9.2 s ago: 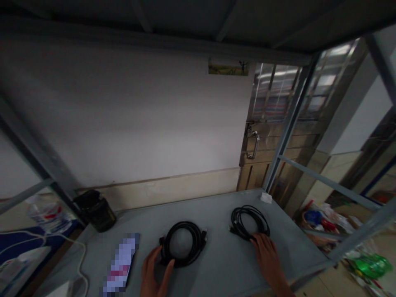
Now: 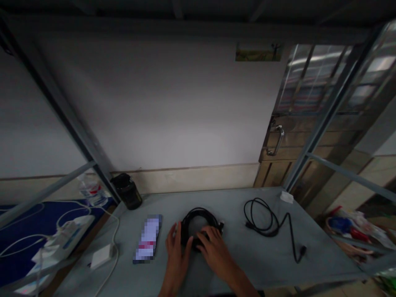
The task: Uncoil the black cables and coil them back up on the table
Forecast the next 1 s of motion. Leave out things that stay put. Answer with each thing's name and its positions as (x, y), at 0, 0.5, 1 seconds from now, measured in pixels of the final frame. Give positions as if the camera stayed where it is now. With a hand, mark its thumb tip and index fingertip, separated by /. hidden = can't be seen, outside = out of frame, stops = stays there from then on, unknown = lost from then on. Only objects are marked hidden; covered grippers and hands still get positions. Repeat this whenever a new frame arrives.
left hand: (188, 239)/(180, 223) (193, 251)/(189, 232) (192, 252)/(187, 234)
right hand: (199, 246)/(195, 237) (269, 256)/(289, 247) (303, 243)/(320, 239)

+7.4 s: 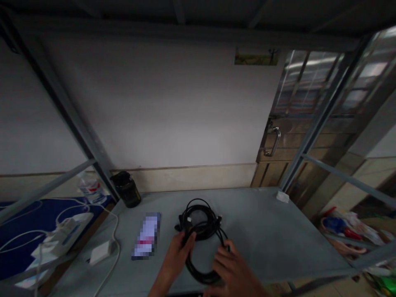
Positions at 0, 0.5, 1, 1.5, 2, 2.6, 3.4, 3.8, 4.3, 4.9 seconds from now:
black cable: (199, 216) (205, 220) (210, 223) hidden hidden hidden hidden hidden hidden hidden
black cable: (205, 257) (199, 220) (212, 221) (232, 209) (232, 209) (227, 207) stops
thick black cable coil: (199, 223) (199, 223) (210, 225) (227, 213) stops
left hand: (197, 232)/(194, 243) (189, 209)/(186, 205) (178, 256)/(180, 242) (173, 262)/(173, 248) (174, 260)/(173, 248) (173, 261)/(173, 249) (217, 215)/(215, 204) (193, 243)/(194, 227) (179, 249)/(178, 238) (177, 250)/(179, 241)
right hand: (201, 296)/(213, 271) (191, 244)/(197, 223) (208, 249)/(210, 235) (247, 239)/(255, 219) (257, 238)/(264, 223) (234, 222)/(226, 217) (233, 231)/(231, 217) (252, 240)/(255, 222) (256, 240)/(259, 228) (258, 239)/(260, 236)

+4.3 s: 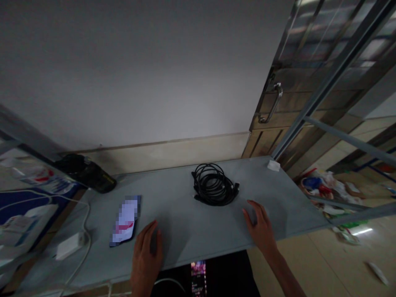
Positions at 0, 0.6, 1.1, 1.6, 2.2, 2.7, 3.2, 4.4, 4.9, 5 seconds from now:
black cable: hidden hidden hidden hidden (224, 186) (241, 180) hidden (245, 178) (243, 179) (242, 179)
black cable: (214, 182) (214, 182) (214, 182) (214, 182) (224, 183) (243, 178) hidden (273, 157) (280, 159) (270, 166)
thick black cable coil: (215, 188) (215, 188) (215, 188) (215, 188) (225, 188) (241, 183) stops
left hand: (161, 233)/(160, 222) (159, 234)/(160, 226) (158, 237)/(160, 228) (155, 239)/(158, 231) (155, 239)/(158, 232) (156, 239)/(158, 232) (156, 239)/(158, 232) (156, 240)/(159, 234) (156, 240)/(159, 233) (160, 239)/(163, 232)
right hand: (244, 212)/(248, 201) (246, 212)/(248, 208) (246, 212)/(248, 210) (223, 212)/(228, 198) (215, 200)/(220, 195) (233, 190)/(237, 187) unknown

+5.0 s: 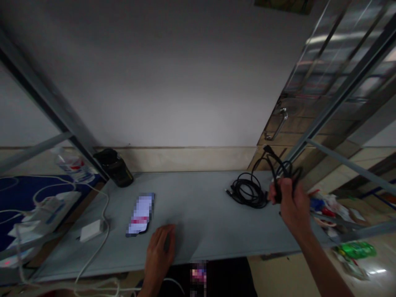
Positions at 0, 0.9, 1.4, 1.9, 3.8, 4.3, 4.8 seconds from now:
black cable: (254, 183) (264, 201) (279, 208) (272, 209) (269, 224) (255, 192) (253, 191)
black cable: (278, 174) (264, 228) (299, 240) (250, 245) (188, 240) (182, 245) (176, 250)
left hand: (173, 233)/(176, 227) (230, 218)/(234, 227) (218, 202)/(220, 203) (234, 244)/(237, 230) (184, 243)/(186, 240) unknown
right hand: (284, 178)/(278, 187) (281, 233)/(269, 237) (343, 265)/(323, 266) (254, 276)/(243, 257) (273, 244)/(258, 250) (252, 187)/(249, 184) (206, 262)/(204, 240)

